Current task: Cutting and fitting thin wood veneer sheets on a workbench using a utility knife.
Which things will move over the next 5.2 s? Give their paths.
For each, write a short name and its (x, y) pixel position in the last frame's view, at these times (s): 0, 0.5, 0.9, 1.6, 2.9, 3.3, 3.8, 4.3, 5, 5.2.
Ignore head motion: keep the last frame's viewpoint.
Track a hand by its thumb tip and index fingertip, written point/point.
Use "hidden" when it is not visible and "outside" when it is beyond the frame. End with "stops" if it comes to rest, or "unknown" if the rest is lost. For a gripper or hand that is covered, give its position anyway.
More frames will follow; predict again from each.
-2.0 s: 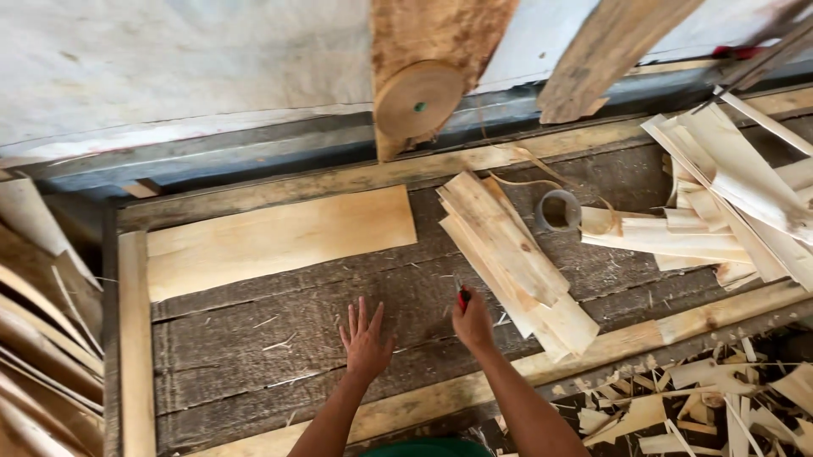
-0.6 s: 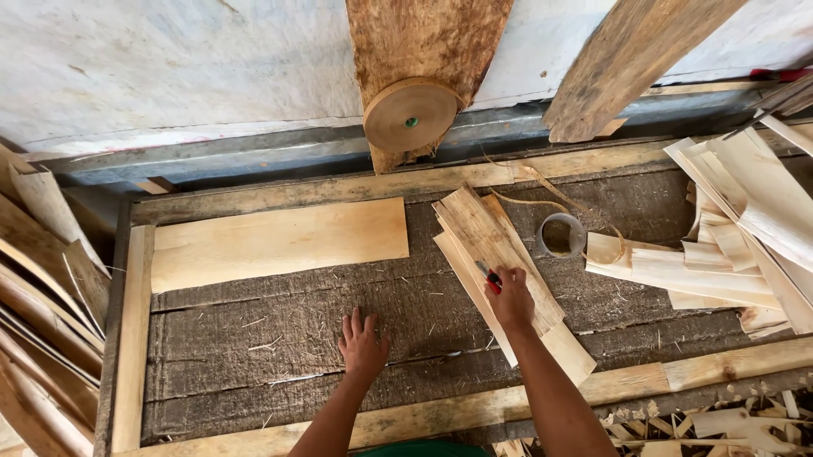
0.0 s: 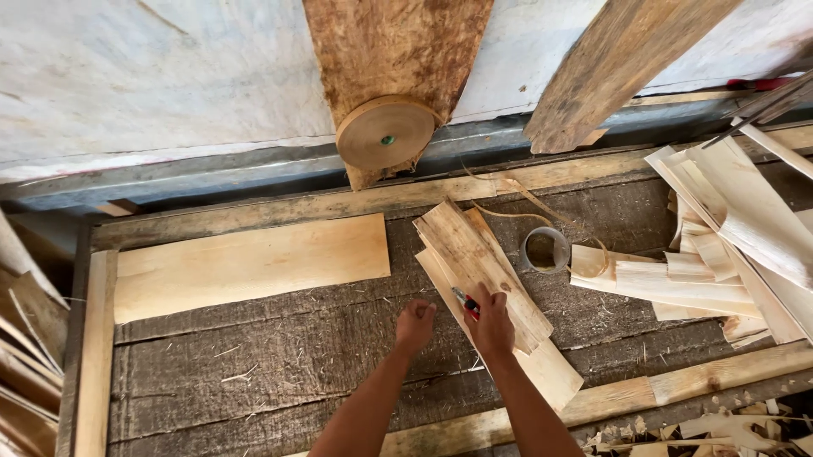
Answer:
red utility knife: (469, 305) (472, 306) (467, 310) (438, 326) (361, 354) (349, 356) (330, 361) (345, 335) (340, 342) (339, 344)
short wide veneer sheet with a split: (462, 308) (457, 316) (425, 330) (376, 350) (268, 358) (254, 357) (236, 361) (263, 324) (253, 358) (241, 361)
long narrow pale veneer strip: hidden (477, 293) (458, 314) (431, 310) (461, 304) stops
left hand: (434, 306)/(427, 307) (442, 302)/(438, 304) (399, 321)/(400, 315) (343, 355)/(347, 359) (226, 390)/(230, 399) (215, 391)/(217, 398) (196, 386)/(196, 392) (159, 379)/(179, 372) (169, 391)/(158, 376) (138, 389)/(150, 376)
right hand: (465, 314)/(482, 283) (468, 316)/(476, 293) (461, 312)/(470, 295) (436, 332)/(445, 311) (345, 354)/(348, 355) (331, 355)/(335, 354) (321, 365)/(312, 346) (329, 332)/(338, 349) (323, 342)/(333, 327) (327, 346)/(318, 337)

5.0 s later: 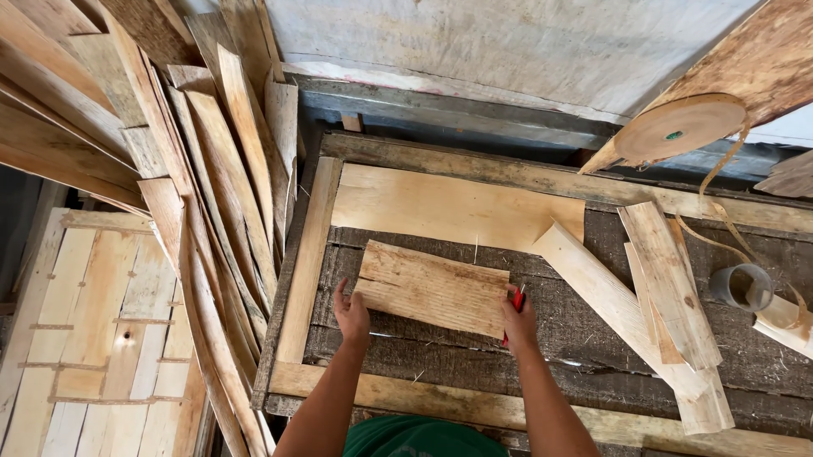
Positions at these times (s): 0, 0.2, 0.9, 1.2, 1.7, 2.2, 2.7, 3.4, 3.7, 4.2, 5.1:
red utility knife: (517, 302) (528, 303) (508, 296) (504, 297) (484, 288) (477, 284) (474, 282) (475, 281) (476, 282) (475, 280) (428, 303)
short wide veneer sheet with a split: (432, 289) (432, 288) (429, 270) (422, 280) (401, 273) (396, 270) (393, 269) (392, 269) (394, 269) (393, 267) (390, 264)
left hand: (358, 293)/(348, 278) (344, 282)/(354, 275) (385, 298)/(371, 271) (381, 296)/(363, 271) (390, 291)/(374, 264) (396, 289)/(376, 258) stops
right hand: (503, 296)/(509, 287) (514, 301)/(507, 290) (493, 288)/(495, 289) (489, 293)/(493, 292) (469, 286)/(471, 285) (463, 284)/(466, 283) (460, 281)/(465, 280) (461, 279)/(466, 280) (462, 280)/(467, 281) (460, 280)/(466, 282) (409, 313)/(429, 304)

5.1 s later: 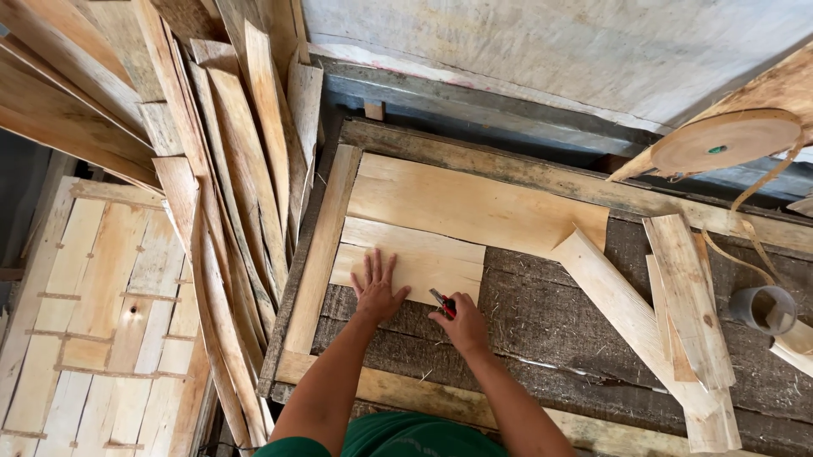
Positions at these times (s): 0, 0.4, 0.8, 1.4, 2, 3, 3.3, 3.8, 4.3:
red utility knife: (446, 306) (456, 329) (438, 332) (442, 328) (441, 330) (490, 225) (491, 196) (487, 192) (507, 223)
thin wood sliver: hidden hidden hidden hidden hidden (480, 213) (486, 183) (481, 168) (478, 192)
left hand: (411, 288)/(393, 253) (408, 305)/(395, 254) (408, 302)/(394, 253) (409, 303)/(394, 253) (404, 283)/(394, 251) (430, 248)/(416, 219) (431, 244)/(419, 215) (431, 244)/(417, 215) (424, 246)/(412, 218)
right hand: (426, 315)/(446, 307) (449, 322)/(454, 314) (433, 338)/(434, 305) (453, 327)/(439, 301) (442, 333)/(440, 323) (476, 219)/(491, 209) (482, 183)/(482, 182) (488, 174)/(493, 166) (498, 212)/(503, 201)

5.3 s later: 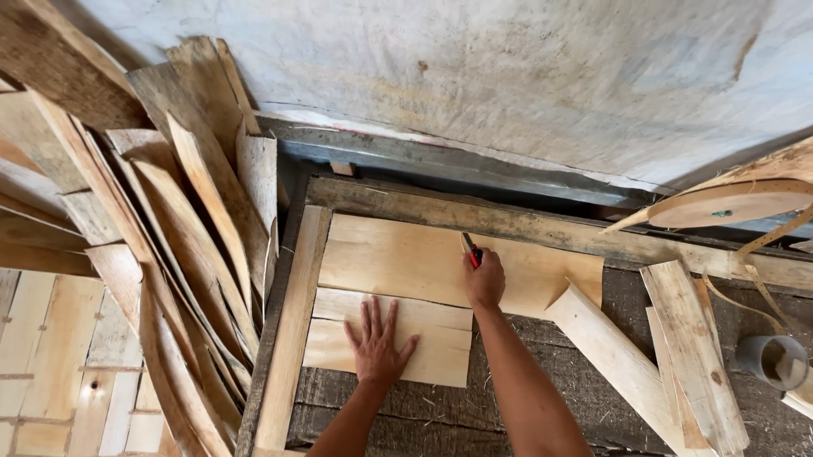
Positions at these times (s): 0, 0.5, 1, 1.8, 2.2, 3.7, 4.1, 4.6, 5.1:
red utility knife: (474, 254) (478, 236) (486, 244) (487, 331) (504, 362) (639, 393) (637, 397) (665, 393) (628, 420)
long narrow pale veneer strip: (628, 376) (628, 376) (628, 376) (628, 376) (628, 376) (617, 367) (612, 367) (589, 346) (545, 401)
thin wood sliver: (462, 244) (466, 223) hidden hidden hidden hidden hidden hidden hidden
left hand: (418, 335)/(394, 298) (418, 333)/(394, 296) (417, 334)/(393, 297) (416, 337)/(392, 301) (425, 347)/(400, 307) (515, 414)/(505, 371) (564, 413)/(545, 388) (596, 417)/(590, 396) (531, 410)/(524, 406)
right hand: (464, 253)/(476, 252) (465, 232)/(465, 241) (473, 232)/(475, 224) (477, 323)/(479, 317) (497, 354)/(498, 346) (626, 405)/(658, 367) (626, 411)/(657, 364) (639, 384)/(676, 363) (622, 413)/(634, 391)

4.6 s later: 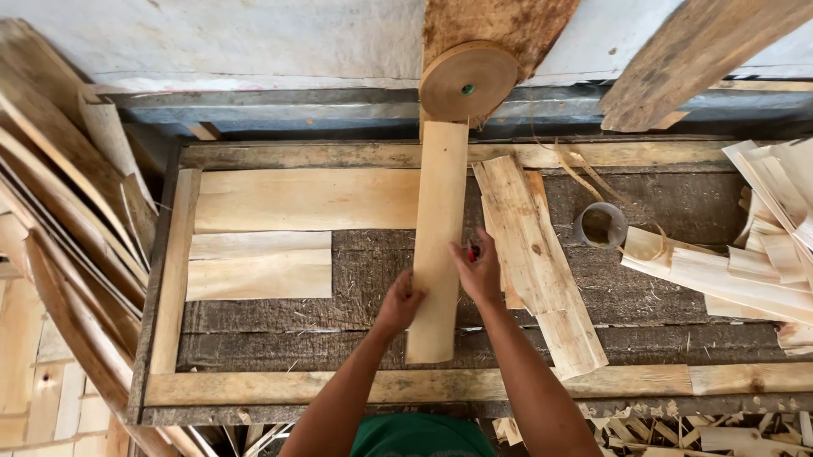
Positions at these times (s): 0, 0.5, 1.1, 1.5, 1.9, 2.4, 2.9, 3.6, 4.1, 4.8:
red utility knife: (473, 253) (438, 277) (375, 287) (338, 295) (336, 295) (333, 318) (330, 318) stops
long narrow pale veneer strip: (437, 241) (407, 294) (361, 309) (336, 317) (329, 317) (322, 312) (322, 312) (315, 311) stops
left hand: (425, 287)/(424, 274) (374, 293)/(375, 295) (323, 302)/(315, 280) (300, 346)/(288, 300) (285, 347)/(280, 303) (278, 341)/(276, 302) (274, 339)/(271, 300) (268, 338)/(264, 300) (270, 337)/(265, 299) (273, 329)/(257, 291)
right hand: (447, 247)/(481, 228) (437, 274)/(437, 251) (364, 292)/(377, 293) (327, 299)/(342, 296) (326, 297)/(336, 293) (325, 341)/(332, 293) (322, 342)/(326, 292) (316, 342)/(318, 291) (316, 342)/(320, 292) (317, 338)/(326, 290)

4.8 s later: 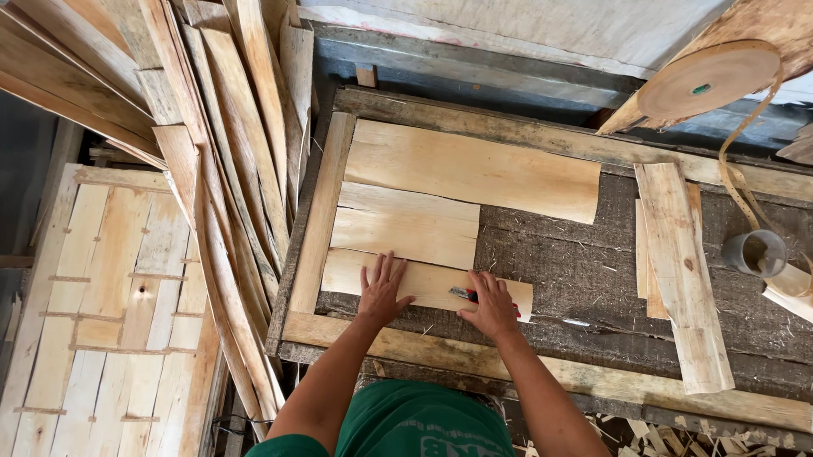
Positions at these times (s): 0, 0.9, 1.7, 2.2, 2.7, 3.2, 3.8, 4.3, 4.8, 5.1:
red utility knife: (470, 294) (471, 296) (487, 308) (486, 309) (482, 310) (462, 301) (540, 312) (568, 315) (530, 298) (502, 285)
long narrow pale veneer strip: (426, 284) (426, 285) (427, 284) (427, 286) (427, 284) (429, 288) (430, 288) (447, 306) (475, 282) (463, 286)
left hand: (415, 298)/(403, 259) (415, 299)/(398, 256) (415, 299)/(400, 256) (412, 301)/(398, 256) (409, 295)/(399, 254) (405, 300)/(404, 262) (406, 301)/(404, 265) (463, 300)/(451, 275) (465, 263)/(465, 263) (438, 268)/(424, 270)
right hand: (458, 315)/(473, 272) (458, 316)/(473, 275) (475, 318)/(492, 285) (476, 316)/(489, 288) (476, 315)/(486, 289) (451, 320)/(464, 278) (530, 305)/(546, 307) (559, 297)/(555, 302) (521, 279)/(512, 277) (488, 282)/(492, 286)

